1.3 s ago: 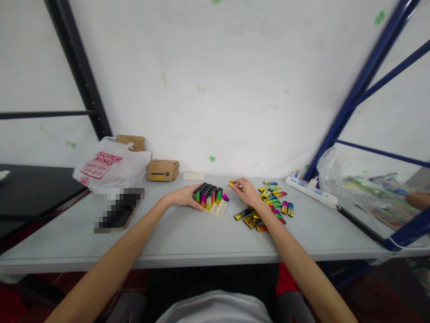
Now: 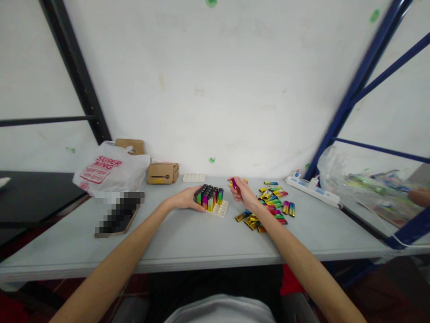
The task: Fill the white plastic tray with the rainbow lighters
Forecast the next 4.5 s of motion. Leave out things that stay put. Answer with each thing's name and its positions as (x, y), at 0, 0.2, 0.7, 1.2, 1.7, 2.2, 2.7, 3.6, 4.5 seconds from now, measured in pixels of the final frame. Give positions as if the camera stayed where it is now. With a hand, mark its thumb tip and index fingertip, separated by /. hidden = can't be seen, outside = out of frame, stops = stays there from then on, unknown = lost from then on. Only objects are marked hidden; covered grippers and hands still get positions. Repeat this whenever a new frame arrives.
magenta and gold lighter: (234, 185) (236, 187) (236, 186) (222, 197) stops
red and gold lighter: hidden hidden hidden hidden hidden (245, 191) (245, 189) (240, 183) (237, 187)
right hand: (234, 178)/(229, 183) (234, 179)/(237, 192) (236, 176)/(230, 187) (225, 191)/(226, 190) (219, 198)/(220, 193) (243, 183)/(241, 177) (244, 186)/(244, 188) (240, 178)/(240, 184) (235, 177)/(228, 188)

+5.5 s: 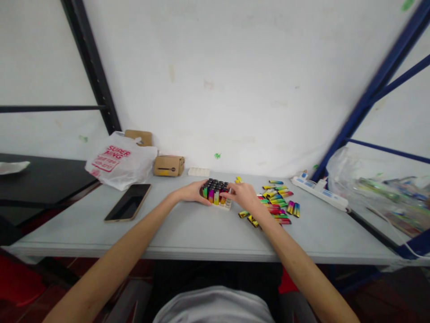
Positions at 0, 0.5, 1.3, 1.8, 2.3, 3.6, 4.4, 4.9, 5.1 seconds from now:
red and gold lighter: (240, 186) (240, 186) (237, 184) (243, 180) (238, 182) (228, 196) (224, 196) stops
right hand: (221, 194)/(227, 194) (246, 189)/(248, 191) (239, 187)/(240, 186) (244, 171)/(244, 171) (238, 175)/(237, 183) (223, 197)/(227, 193) (217, 201)/(219, 185) (239, 187)/(238, 185) (243, 187)/(242, 187)

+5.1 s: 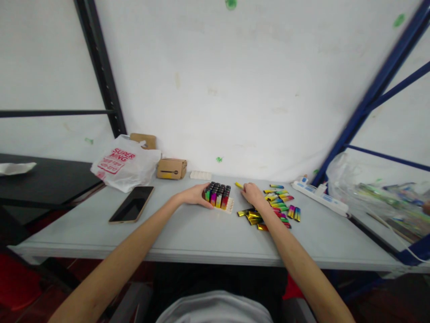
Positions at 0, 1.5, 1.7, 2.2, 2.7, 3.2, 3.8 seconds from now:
gold rainbow lighter: (240, 186) (244, 184) (244, 184) (236, 189) (234, 192) stops
right hand: (245, 190)/(243, 190) (240, 182)/(242, 192) (239, 182)/(239, 190) (234, 185)/(233, 186) (234, 190)/(234, 188) (233, 196)/(232, 191) (254, 198)/(251, 197)

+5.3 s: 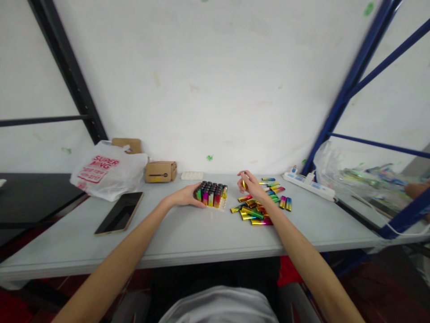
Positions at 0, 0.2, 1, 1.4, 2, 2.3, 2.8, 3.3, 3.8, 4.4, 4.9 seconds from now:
gold rainbow lighter: (243, 181) (241, 180) (231, 188) (225, 193) stops
green and gold lighter: hidden hidden hidden hidden hidden hidden hidden hidden (251, 202) (245, 177) (245, 185)
right hand: (241, 174)/(239, 177) (241, 172)/(239, 182) (229, 181)/(229, 184) (224, 189)/(229, 190) (223, 195)/(227, 194) (236, 178)/(242, 191) (247, 173)/(248, 189) (247, 200)/(244, 201) (251, 202)/(251, 197) (242, 173)/(238, 176) (240, 184)/(245, 191)

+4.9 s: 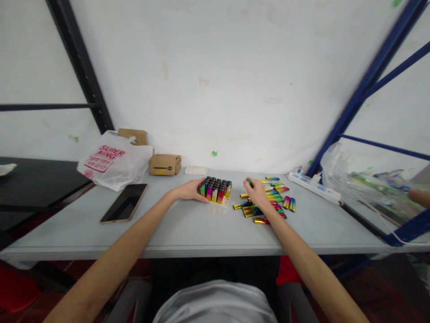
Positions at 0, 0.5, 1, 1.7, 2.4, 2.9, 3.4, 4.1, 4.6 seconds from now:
green and gold lighter: (250, 183) (248, 185) (244, 183) (228, 193) stops
blue and gold lighter: (272, 179) (272, 179) (272, 179) (272, 179) (272, 179) (272, 179) (272, 179) (269, 182) (263, 174)
right hand: (244, 181)/(250, 189) (242, 183)/(247, 191) (239, 182)/(240, 189) (228, 193)/(231, 194) (224, 199)/(231, 200) (251, 185)/(253, 181) (258, 185)/(258, 180) (267, 184)/(267, 182) (261, 169)/(261, 173)

